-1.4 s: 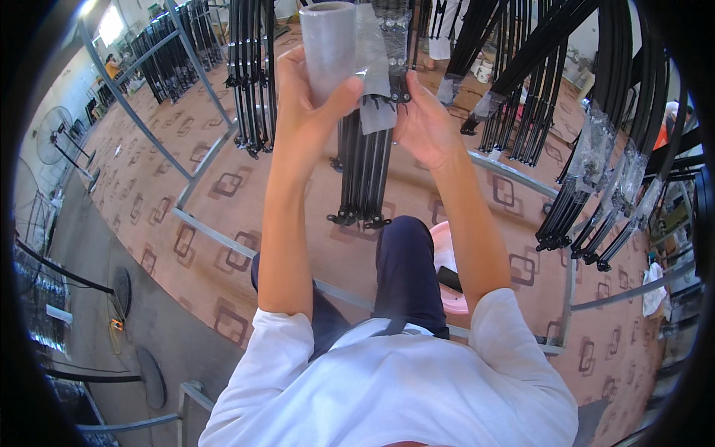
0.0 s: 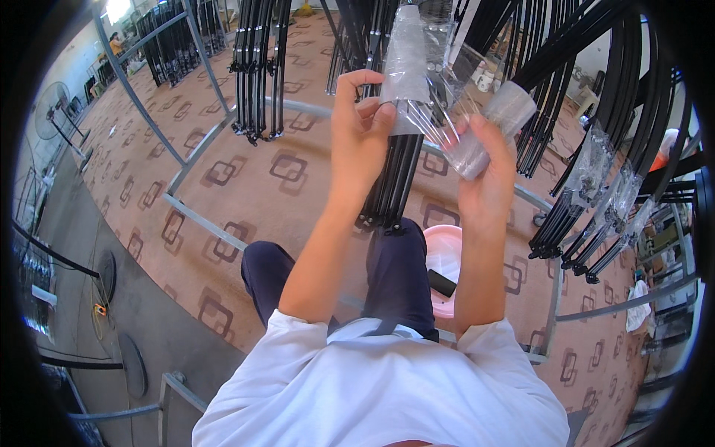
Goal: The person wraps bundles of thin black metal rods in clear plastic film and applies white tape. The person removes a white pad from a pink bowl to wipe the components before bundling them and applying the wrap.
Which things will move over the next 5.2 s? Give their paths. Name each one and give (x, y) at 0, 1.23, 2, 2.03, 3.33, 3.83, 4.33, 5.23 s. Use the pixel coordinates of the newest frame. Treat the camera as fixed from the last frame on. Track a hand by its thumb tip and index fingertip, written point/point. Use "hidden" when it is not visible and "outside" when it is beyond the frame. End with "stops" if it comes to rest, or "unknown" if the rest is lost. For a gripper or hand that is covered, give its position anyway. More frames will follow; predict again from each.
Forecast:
roll of clear plastic film: (492, 130) (351, 108) (453, 147) (457, 146) (374, 109) (372, 106) (363, 102) (339, 95)
bundle of black metal rods: (404, 101) (414, 81) (430, 91) (428, 92) (412, 86) (409, 84) (400, 81) (387, 84)
left hand: (392, 107)/(381, 82) (366, 110)/(364, 101) (429, 83)/(429, 82) (433, 81)/(436, 88) (383, 71)/(405, 88) (374, 70)/(406, 84) (365, 77)/(389, 89) (329, 70)/(353, 73)
right hand: (487, 115)/(476, 107) (402, 71)/(404, 68) (437, 146)/(470, 120) (437, 146)/(478, 124) outside/(430, 6) outside/(413, 2) (436, 14)/(434, 13) (410, 19)/(404, 26)

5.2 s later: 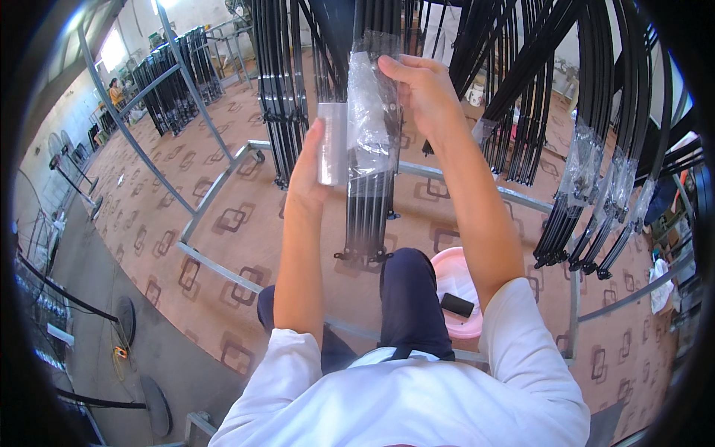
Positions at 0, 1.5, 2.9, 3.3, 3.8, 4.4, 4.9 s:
roll of clear plastic film: (332, 143) (454, 154) (476, 165) (481, 163) (602, 183) (458, 198) (461, 225)
bundle of black metal rods: (372, 129) (419, 126) (420, 122) (435, 112) (404, 107) (391, 118) (417, 127)
left hand: (319, 121)/(342, 120) (421, 121)/(441, 132) (452, 157)/(406, 99) (468, 124)/(427, 108) (425, 116)/(393, 111) (412, 153)/(365, 107) (430, 63)/(428, 64)
right hand: (383, 62)/(379, 69) (441, 170)/(476, 160) (495, 155)/(474, 154) (502, 149)/(473, 152) (617, 188)/(583, 144) (465, 191)/(437, 181) (427, 246)/(411, 223)

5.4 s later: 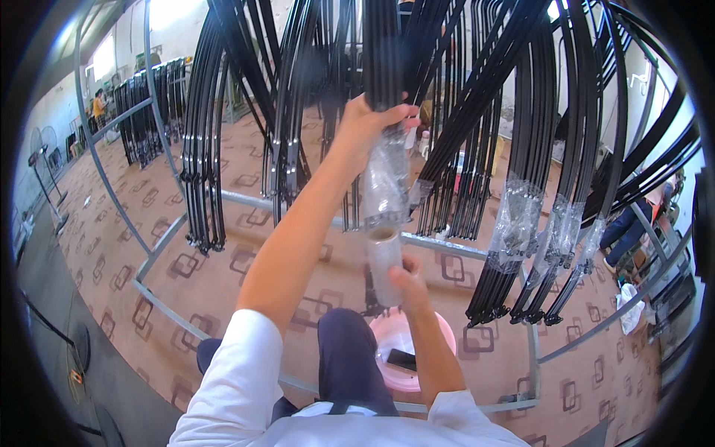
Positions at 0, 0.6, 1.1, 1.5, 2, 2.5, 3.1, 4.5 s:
roll of clear plastic film: (385, 265) (459, 266) (445, 262) (420, 327) (382, 358) (382, 360) (380, 345) (380, 345)
bundle of black metal rods: (385, 184) (454, 193) (366, 180) stops
bundle of black metal rods: (285, 151) (285, 151) (285, 151) (298, 166) (296, 172) (239, 210) stops
white foam sheet: hidden hidden hidden hidden (411, 341) (411, 341) (408, 338) (418, 319)
left hand: (409, 110)/(405, 98) (436, 133)/(422, 126) (265, 131)/(281, 137) (291, 145)/(327, 156) (292, 199)/(312, 201) (322, 294)/(318, 287) (381, 334)/(386, 335) (387, 331)/(387, 332)
right hand: (394, 271)/(371, 261) (472, 270)/(444, 259) (452, 270)/(439, 258) (434, 337)/(417, 310) (385, 354)/(378, 359) (385, 366)/(394, 368) (404, 353)/(405, 349) (423, 328)/(420, 327)

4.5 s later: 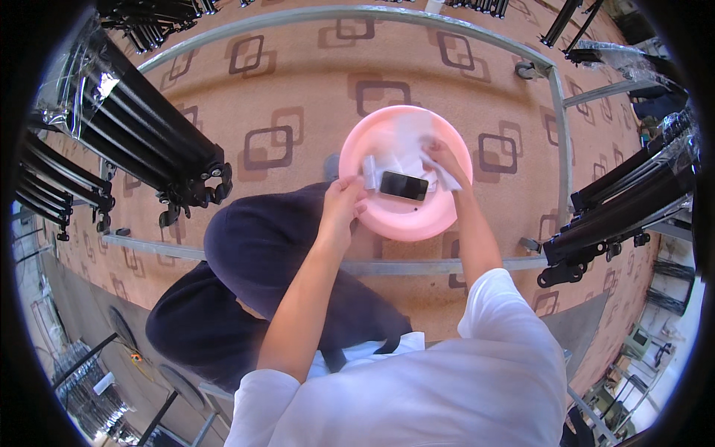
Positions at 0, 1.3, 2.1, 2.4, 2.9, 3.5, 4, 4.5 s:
bundle of black metal rods: (50, 165) (50, 165) hidden hidden hidden hidden (65, 84) hidden
white foam sheet: (411, 145) hidden (44, 309) (47, 304) (43, 313) (67, 271) (79, 299) (40, 304)
left hand: (360, 181)/(362, 179) (47, 263)/(47, 240) unknown

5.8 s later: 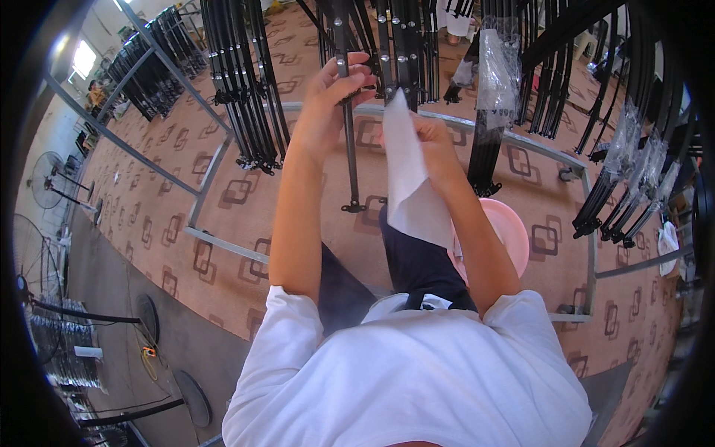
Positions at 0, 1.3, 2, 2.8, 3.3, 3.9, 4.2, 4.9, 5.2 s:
bundle of black metal rods: (385, 61) (421, 48) (396, 55) (394, 67) (386, 65) (381, 69) (381, 61) stops
white foam sheet: (413, 177) (435, 129) (407, 138) (419, 146) (428, 149) (416, 156) (408, 140) (402, 108) (406, 91)
left hand: (360, 70)/(363, 61) (423, 108)/(403, 86) (395, 119)/(392, 98) (379, 113)/(378, 101) (372, 128)/(357, 124) (373, 118)/(362, 116) (360, 101)/(358, 100) (341, 49)/(341, 57) (337, 36)/(336, 46)
right hand: (387, 139)/(383, 136) (439, 90)/(443, 92) (405, 94)/(405, 75) (423, 110)/(416, 104) (412, 108)/(396, 98) (411, 116)/(399, 100) (410, 105)/(398, 95) (411, 55)/(406, 53) (403, 35)/(401, 37)

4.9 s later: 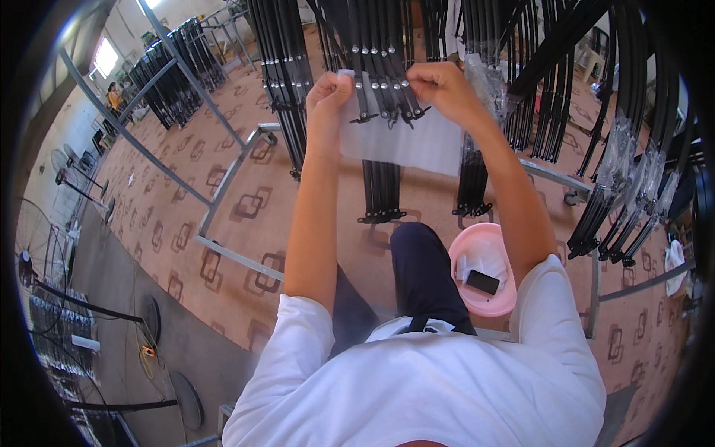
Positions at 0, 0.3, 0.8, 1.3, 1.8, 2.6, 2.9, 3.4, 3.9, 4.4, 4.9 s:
bundle of black metal rods: (382, 87) (380, 86) (364, 87) (352, 89) (346, 90) (358, 89) (368, 87) (353, 87) (350, 89) (332, 88) (334, 89)
white foam sheet: (402, 132) (406, 116) (390, 111) (375, 115) (349, 115) (337, 110) (334, 109) (333, 109) (322, 104) (311, 102) (315, 106)
left hand: (348, 77)/(349, 84) (345, 65)/(345, 74) (327, 60)/(331, 69) (319, 60)/(330, 69) (313, 64)/(323, 69) (325, 59)/(329, 59) (329, 55)/(340, 56) (317, 39)/(323, 49) (316, 67)/(311, 60) (297, 66)/(292, 65) (301, 65)/(291, 65)
right hand: (411, 83)/(408, 81) (404, 64)/(403, 66) (386, 60)/(389, 67) (375, 83)/(380, 73) (380, 59)/(383, 56) (372, 41)/(363, 31) (372, 43)/(363, 30) (354, 47)/(345, 43) (338, 58)/(336, 53) (340, 45)/(332, 49) (311, 74)/(314, 54)

